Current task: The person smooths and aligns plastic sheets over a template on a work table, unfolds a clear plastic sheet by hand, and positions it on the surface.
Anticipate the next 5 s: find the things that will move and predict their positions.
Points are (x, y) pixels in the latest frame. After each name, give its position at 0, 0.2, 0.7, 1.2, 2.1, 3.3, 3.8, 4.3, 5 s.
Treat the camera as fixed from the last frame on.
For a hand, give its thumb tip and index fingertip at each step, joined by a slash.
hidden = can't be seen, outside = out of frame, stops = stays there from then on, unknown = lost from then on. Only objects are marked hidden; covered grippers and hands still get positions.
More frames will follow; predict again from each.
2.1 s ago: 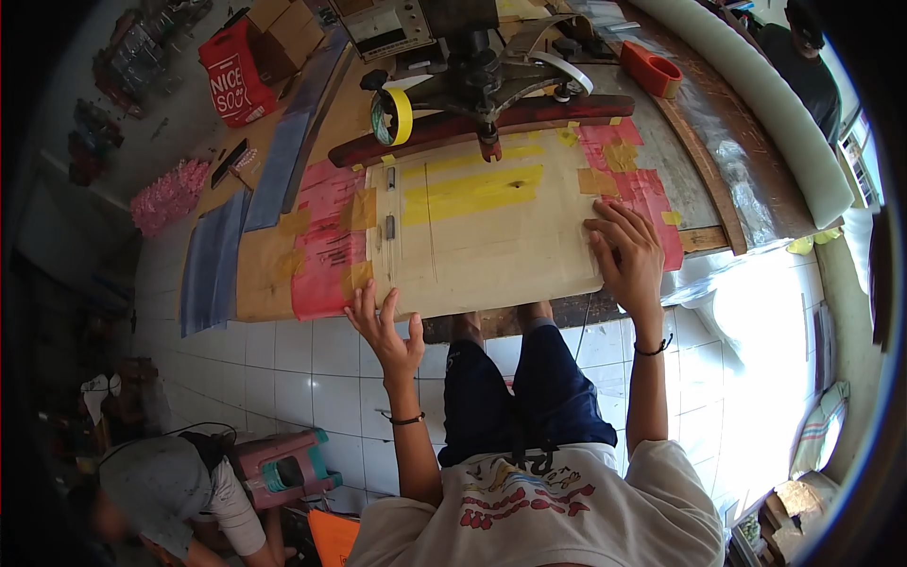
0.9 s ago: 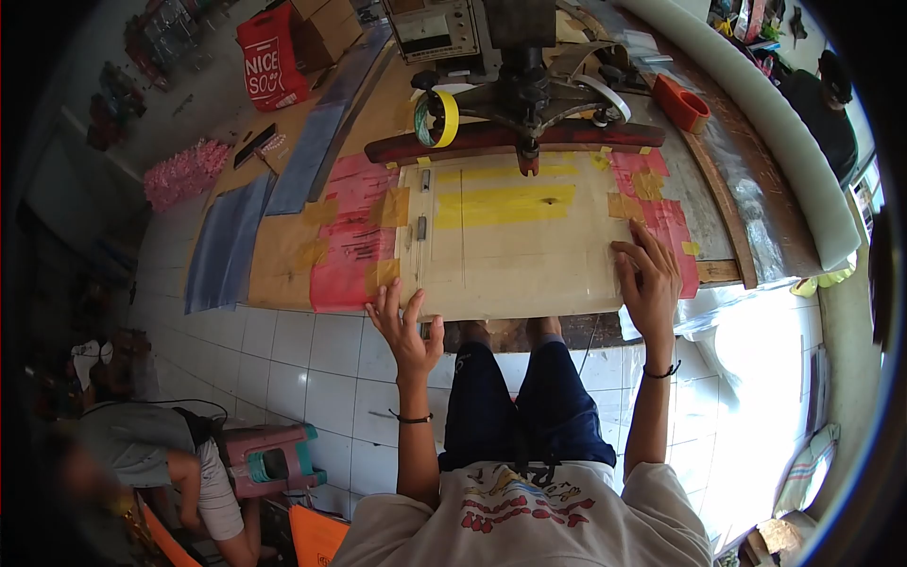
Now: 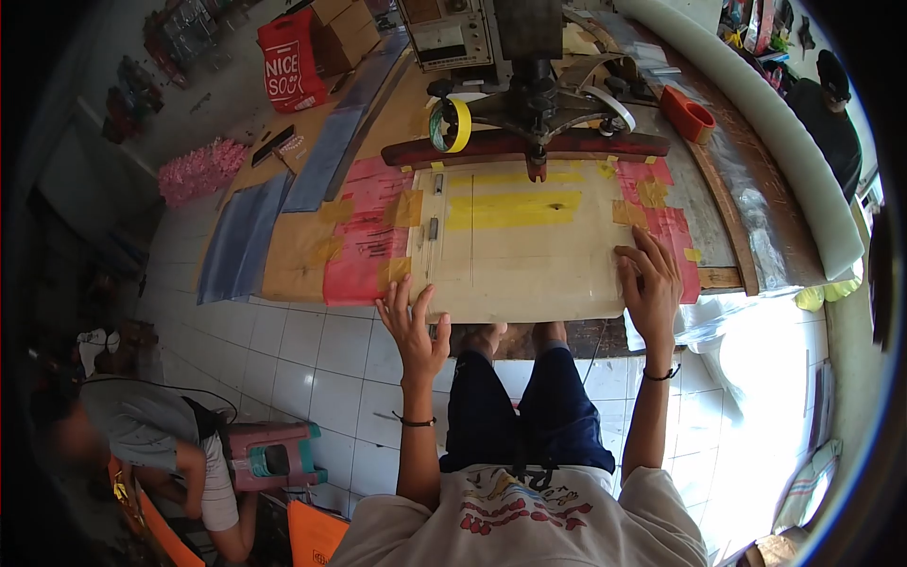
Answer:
clear plastic sheet: (527, 245) (527, 245) (527, 250) (527, 265) (545, 263) (557, 243) (538, 239) (535, 232) (572, 242)
left hand: (444, 312)/(429, 286) (437, 296)/(427, 275) (476, 250)/(470, 217) (476, 248)/(464, 212) (495, 283)/(484, 212) (447, 194)/(467, 194) (371, 185)/(396, 170) (359, 213)/(372, 152) (441, 248)/(414, 135)
right hand: (627, 262)/(626, 251) (628, 262)/(626, 251) (581, 229)/(586, 198) (593, 277)/(597, 246) (660, 305)/(634, 262) (675, 211)/(681, 208) (688, 210)/(683, 195) (696, 180)/(686, 173) (739, 167)/(731, 172)

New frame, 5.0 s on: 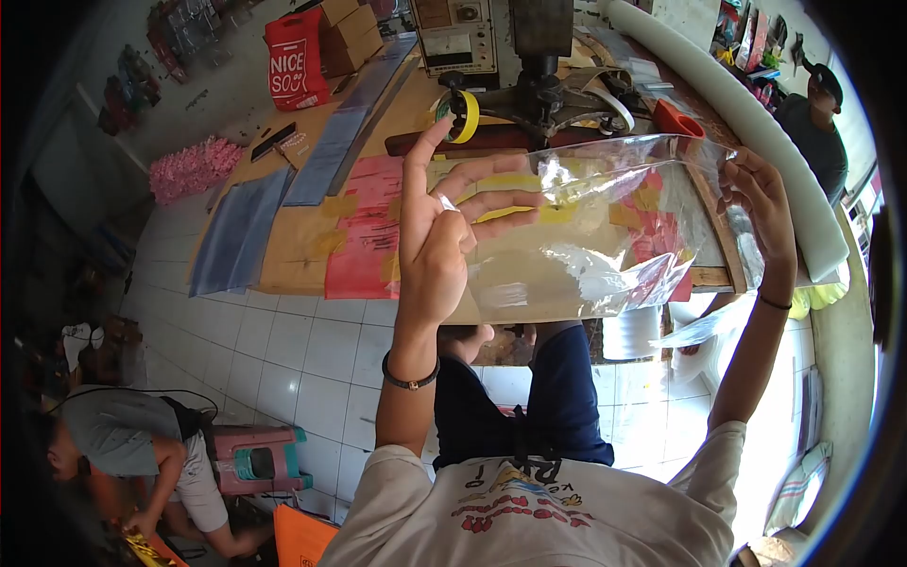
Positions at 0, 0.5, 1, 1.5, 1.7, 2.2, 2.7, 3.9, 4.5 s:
clear plastic sheet: (581, 230) (714, 255) (556, 280) (555, 295) (555, 276) (555, 265) (578, 266) (553, 253) (563, 211)
left hand: (471, 222)/(447, 118) (637, 235)/(623, 148) (528, 206)/(535, 165) (503, 221)/(521, 170) (484, 215)/(494, 180) (481, 215)/(489, 166) (491, 247)/(510, 179) (432, 194)/(437, 144) (419, 135)/(420, 120)
right hand: (729, 165)/(721, 170) (843, 236)/(830, 201) (612, 228)/(619, 165) (601, 246)/(592, 219) (630, 229)/(628, 220) (661, 220)/(657, 210) (672, 227)/(668, 219) (682, 224)/(681, 219) (706, 146)/(693, 151)

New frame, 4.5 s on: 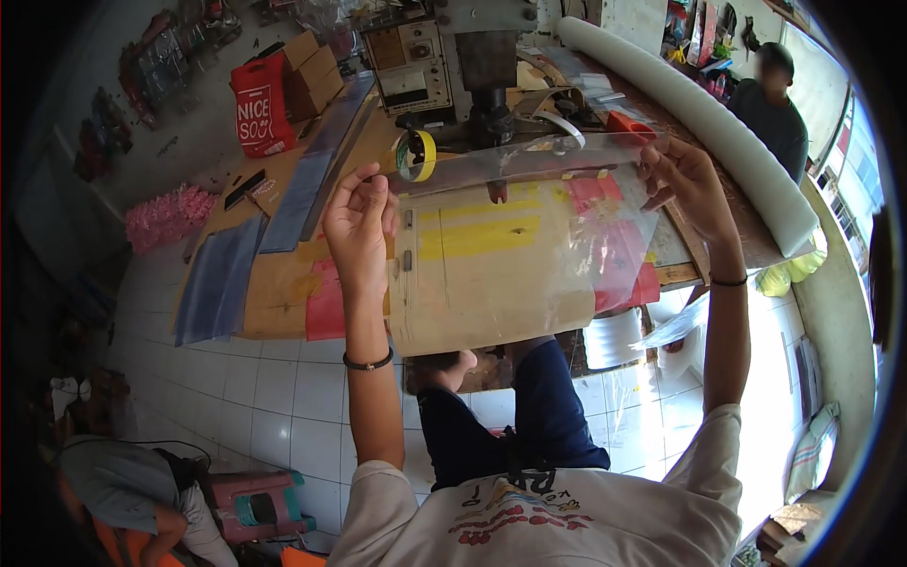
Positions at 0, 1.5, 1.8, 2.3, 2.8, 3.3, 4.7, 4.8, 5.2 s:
clear plastic sheet: (522, 234) (643, 413) (638, 405) (630, 397) (611, 422) (614, 394) hidden hidden hidden
left hand: (380, 179)/(379, 165) (633, 453)/(639, 450) (618, 440)/(619, 439) (318, 293)/(309, 274) (319, 303)/(297, 284) (327, 293)/(301, 277) (237, 266)/(236, 279) (236, 267)/(234, 278) (250, 273)/(240, 270)
right hand: (649, 152)/(638, 159) (664, 440)/(669, 399) (637, 459)/(640, 457) (633, 432)/(632, 430) (565, 472)/(567, 474) (570, 425)/(566, 425) (523, 324)/(523, 309) (522, 325)/(521, 311) (519, 336)/(515, 324)

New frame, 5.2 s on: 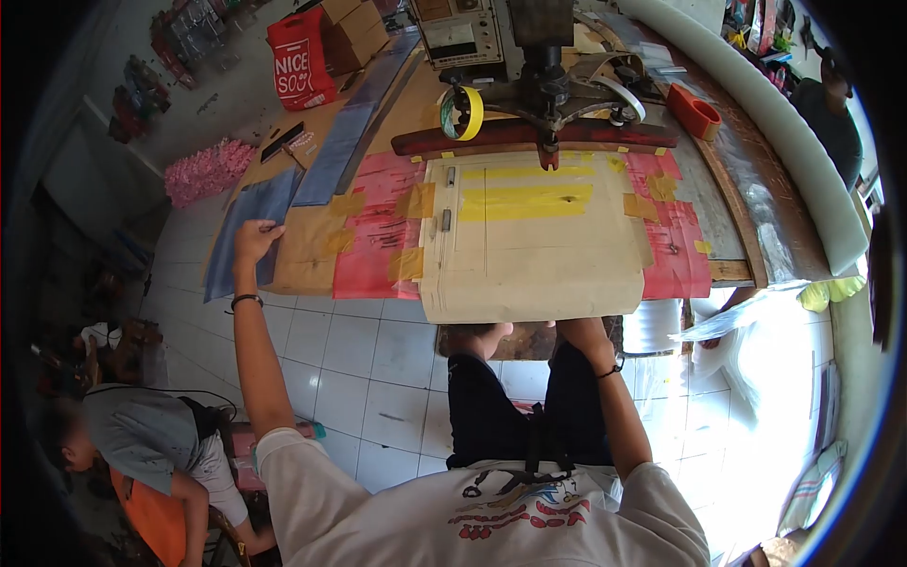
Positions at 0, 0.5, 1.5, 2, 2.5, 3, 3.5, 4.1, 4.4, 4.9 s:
left hand: (281, 227)/(272, 224) (277, 226)/(269, 222) (282, 226)/(269, 219) (281, 226)/(269, 219) (282, 226)/(270, 218) (282, 224)/(270, 216) (283, 221)/(274, 213) (276, 250)/(260, 250) (273, 243)/(266, 248) (453, 71)/(452, 57)
right hand: (557, 312)/(555, 299) (549, 306)/(549, 292) (603, 324)/(604, 320) (708, 294)/(709, 286) (694, 282)/(705, 278) (695, 284)/(713, 281) (694, 283)/(714, 282) (562, 335)/(575, 315) (540, 325)/(550, 301) (545, 322)/(558, 303)

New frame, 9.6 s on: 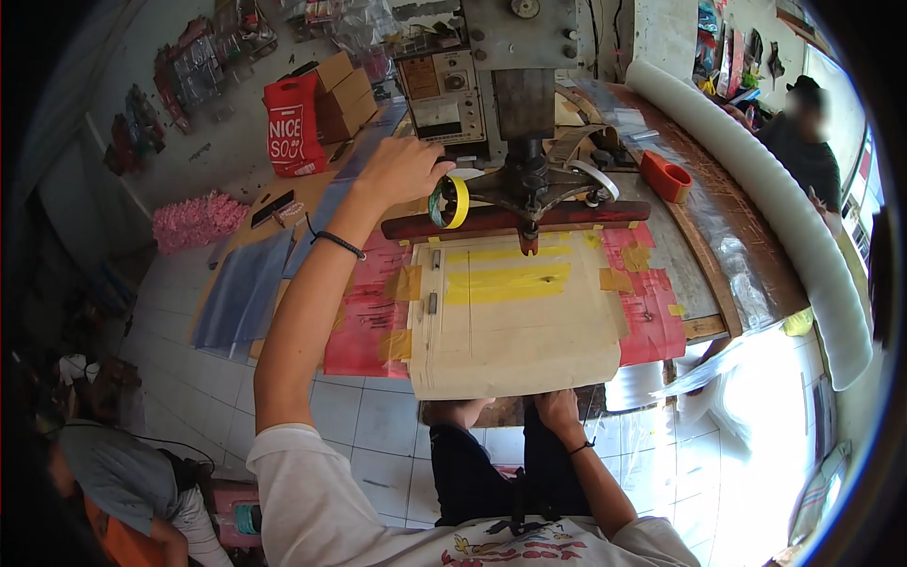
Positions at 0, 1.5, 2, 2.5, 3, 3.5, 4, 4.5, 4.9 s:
left hand: (451, 165)/(431, 160) (389, 190)/(386, 191) (264, 329)/(240, 318) (249, 320)/(247, 320) (253, 322)/(249, 320) (271, 323)/(256, 323) (273, 320)/(256, 320) (272, 314)/(255, 319) (270, 316)/(250, 314)
right hand: (535, 389)/(548, 374) (538, 387)/(548, 374) (530, 389)/(535, 379) (535, 389)/(543, 379) (540, 395)/(551, 382) (554, 388)/(563, 372) stops

